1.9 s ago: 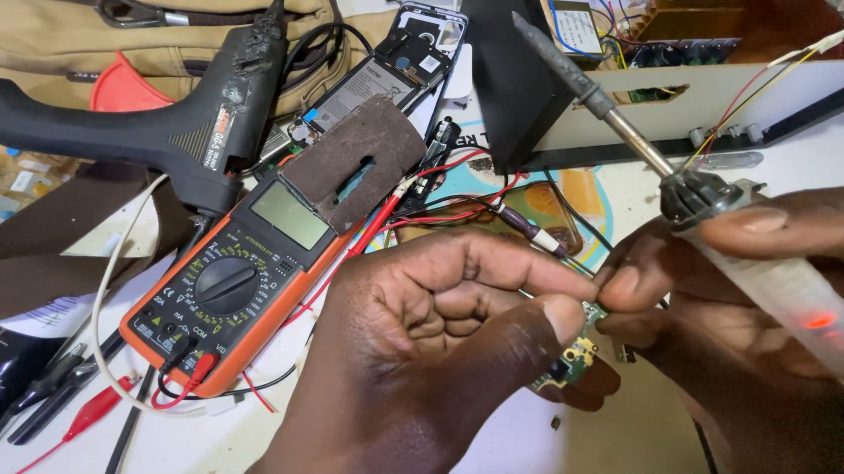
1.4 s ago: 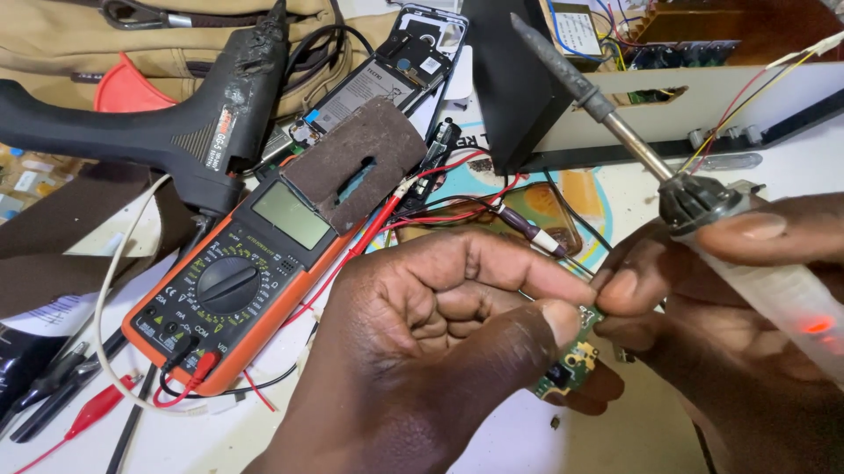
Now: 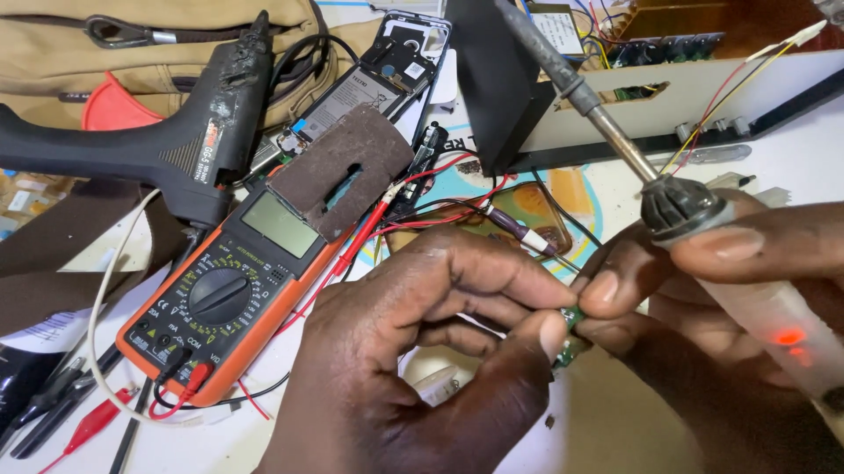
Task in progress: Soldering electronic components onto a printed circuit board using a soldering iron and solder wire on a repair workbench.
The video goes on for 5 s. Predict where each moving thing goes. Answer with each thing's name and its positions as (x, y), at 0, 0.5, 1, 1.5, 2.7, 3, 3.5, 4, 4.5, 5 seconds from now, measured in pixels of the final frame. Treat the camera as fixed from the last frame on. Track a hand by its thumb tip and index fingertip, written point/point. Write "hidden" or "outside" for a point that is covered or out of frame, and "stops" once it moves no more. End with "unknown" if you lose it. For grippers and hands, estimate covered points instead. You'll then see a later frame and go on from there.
soldering iron with translucent handle: (688, 217) (698, 162) (690, 159) (582, 216) (540, 261) (662, 138) (659, 128) (583, 162) (592, 159) (591, 191)
small green circuit board: (570, 337) (515, 336) (474, 335) (441, 334) stops
brown piece of sandpaper: (343, 170) (343, 170) (343, 170) (347, 156) (387, 184) (258, 123) (284, 171) stops
white spool of solder wire: (438, 387) (438, 387) (438, 387) (438, 387) (438, 387) (438, 387) (448, 327) (458, 272) (486, 265) (486, 248)
left hand: (558, 289)/(570, 280) (474, 311)/(483, 324) (434, 326)/(439, 331) (365, 199)/(304, 157) (411, 222)/(404, 166) (270, 166)/(263, 97) (441, 411)/(467, 397) (464, 253)/(483, 214) (477, 257)/(498, 207) (440, 228)/(496, 167)
right hand: (610, 325)/(698, 253) (625, 272)/(696, 176) (688, 243)/(698, 161) (625, 201)/(646, 208) (536, 277)/(555, 254) (672, 148)/(698, 120) (687, 140)/(679, 101) (548, 306)/(575, 166) (562, 265)/(603, 164) (524, 276)/(596, 205)

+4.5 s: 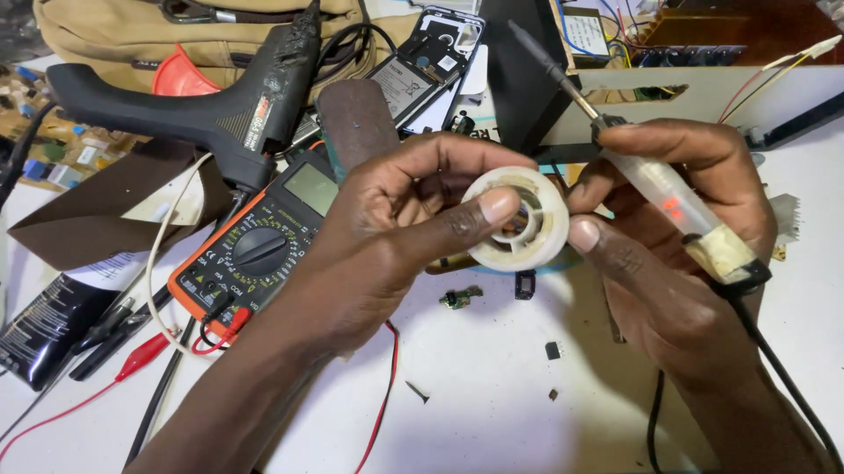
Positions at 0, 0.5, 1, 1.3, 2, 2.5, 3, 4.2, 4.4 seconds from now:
soldering iron with translucent handle: (613, 136) (609, 169) (576, 194) (645, 121) (624, 143) (619, 156) (585, 175) (490, 242) (487, 241)
white spool of solder wire: (514, 219) (518, 196) (473, 146) (586, 271) (495, 178) (481, 195) (431, 219) (400, 296) (397, 291)
left hand: (509, 206)/(526, 174) (483, 174)/(529, 134) (450, 143)/(458, 119) (574, 282)/(574, 220) (469, 173)/(472, 135) (482, 204)/(502, 135) (503, 228)/(491, 237) (425, 305)/(422, 305) (427, 295)/(427, 293)
right hand: (579, 229)/(622, 142) (543, 244)/(613, 182) (532, 251)/(586, 216) (583, 176)/(651, 129) (567, 216)/(626, 163) (556, 216)/(617, 172) (528, 229)/(591, 200) (469, 295)/(459, 264) (467, 291)/(455, 260)

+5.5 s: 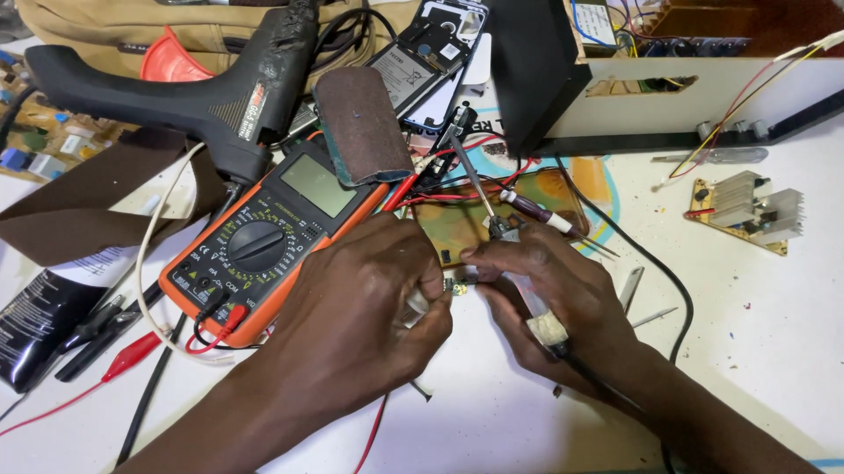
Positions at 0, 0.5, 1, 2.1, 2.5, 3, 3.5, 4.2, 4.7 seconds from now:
soldering iron with translucent handle: (505, 237) (571, 202) (596, 207) (619, 228) (629, 241) (771, 206) (739, 267) (696, 274) (687, 271)
small green circuit board: (458, 284) (476, 258) (494, 248) (510, 252) (508, 253) (483, 231) (466, 228) (460, 232) (463, 235)
white spool of solder wire: (415, 304) (400, 282) (417, 300) (428, 290) (428, 294) (403, 286) (396, 292) stops
left hand: (433, 300)/(427, 304) (461, 270)/(444, 280) (480, 282)/(461, 295) (497, 290)/(480, 295) (499, 292)/(478, 300) (478, 274)/(452, 289) (468, 267)/(443, 292) (467, 273)/(441, 294) (470, 278)/(446, 295)
right hand: (485, 285)/(475, 254) (506, 264)/(538, 222) (519, 261)/(560, 231) (532, 275)/(555, 246) (530, 274)/(553, 261) (801, 324)/(713, 262) (753, 241)/(746, 254) (739, 288)/(704, 251) (732, 288)/(695, 246)

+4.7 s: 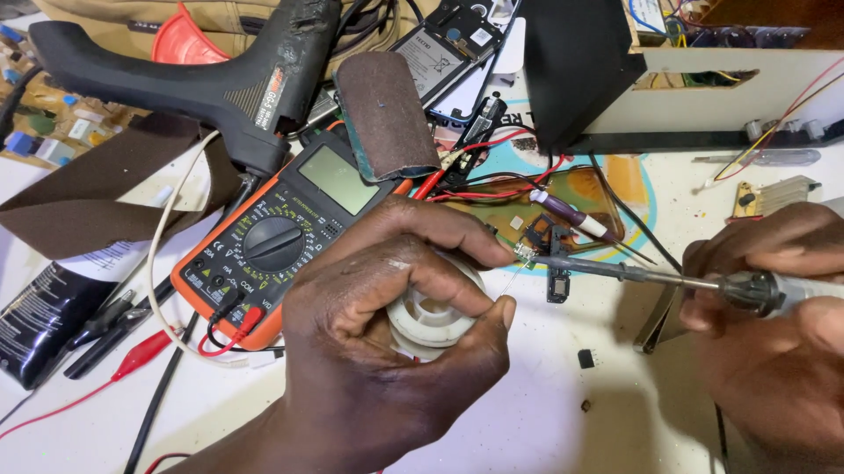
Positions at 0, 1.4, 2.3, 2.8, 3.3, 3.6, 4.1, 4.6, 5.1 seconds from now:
soldering iron with translucent handle: (754, 292) (755, 311) (786, 309) (728, 207) (601, 241) (614, 247) (612, 234) (609, 233) (590, 232)
small green circuit board: (524, 254) (523, 258) (528, 269) (542, 305) (560, 318) (570, 320) (538, 293) (536, 283) (520, 290)
white spool of solder wire: (433, 313) (434, 316) (435, 321) (453, 353) (453, 349) (452, 347) (452, 344) (466, 343) (466, 343)
left hand: (517, 296)/(491, 316) (517, 298)/(489, 318) (523, 302)/(489, 328) (533, 338)/(500, 360) (566, 385)/(542, 385) (570, 380)/(560, 377) (550, 336)/(522, 347) (542, 334)/(523, 349) (524, 314)/(492, 315)
right hand: (812, 315)/(766, 265) outside/(774, 281) (827, 314)/(780, 272) outside/(742, 199) (580, 328)/(587, 268) (594, 333)/(609, 281) (578, 322)/(608, 263) (571, 313)/(600, 258) (554, 310)/(579, 254)

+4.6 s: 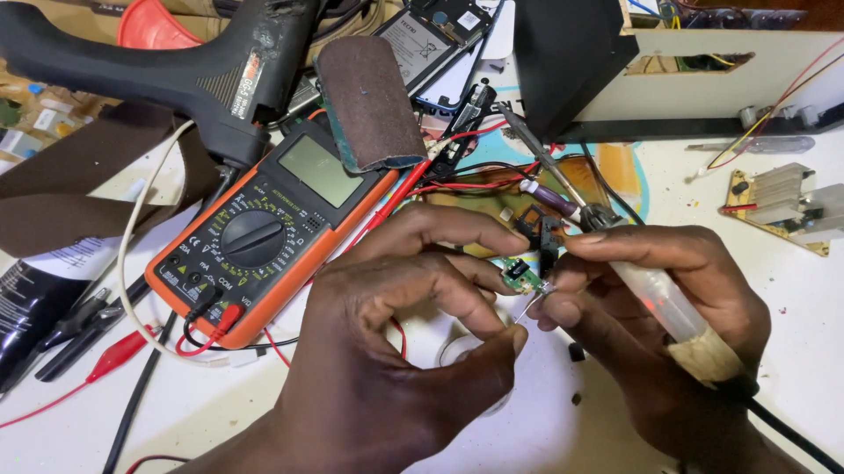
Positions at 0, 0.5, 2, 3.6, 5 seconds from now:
soldering iron with translucent handle: (600, 224) (581, 223) (594, 215) (790, 320) (673, 329)
small green circuit board: (524, 276) (508, 285) (530, 292) (479, 260) (465, 257)
left hand: (528, 331)/(508, 348) (511, 310)/(478, 311) (518, 305)/(519, 271) (475, 248)/(484, 233) (455, 254)/(469, 233)
right hand: (561, 307)/(591, 250) (543, 304)/(569, 246) (571, 293)/(583, 230) (813, 393)/(760, 326) (711, 352)/(685, 302)

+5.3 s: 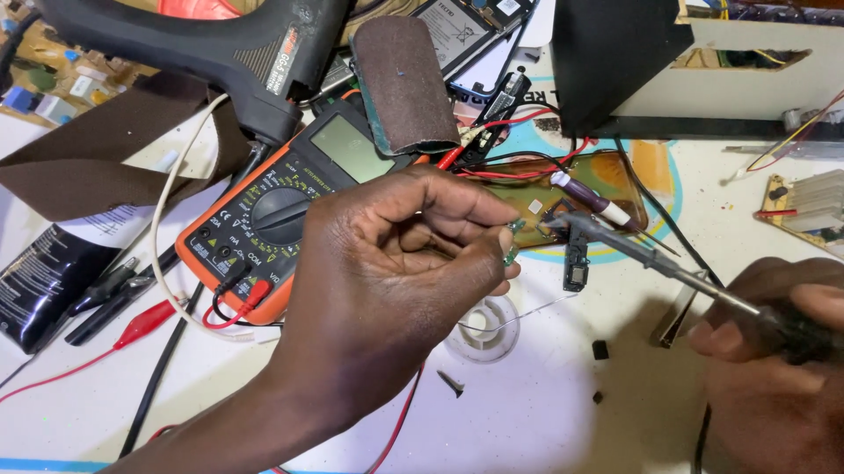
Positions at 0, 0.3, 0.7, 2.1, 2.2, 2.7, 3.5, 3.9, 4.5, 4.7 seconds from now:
soldering iron with translucent handle: (798, 334) (784, 337) (782, 344) (769, 378) (758, 379) (727, 380) (773, 223) (791, 242) (771, 250) (770, 252)
small green circuit board: (510, 245) (511, 246) (517, 267) (517, 258) (517, 256) (516, 254) (512, 221) (514, 209) stops
left hand: (493, 242)/(512, 225) (509, 236)/(511, 224) (517, 246)/(523, 225) (503, 263)/(512, 239) (500, 263)/(509, 238) (499, 264)/(508, 238) (511, 228)/(513, 194) (520, 240)/(510, 192) (524, 242)/(510, 221) (523, 241)/(509, 217)
right hand: (808, 336)/(762, 316) (784, 301)/(730, 347) (796, 313)/(743, 344) (705, 334)/(759, 344) (747, 372)/(761, 337) (742, 395)/(733, 339) (819, 262)/(782, 197) (830, 205)/(811, 226) (801, 206)/(795, 241) (799, 208)/(784, 241)

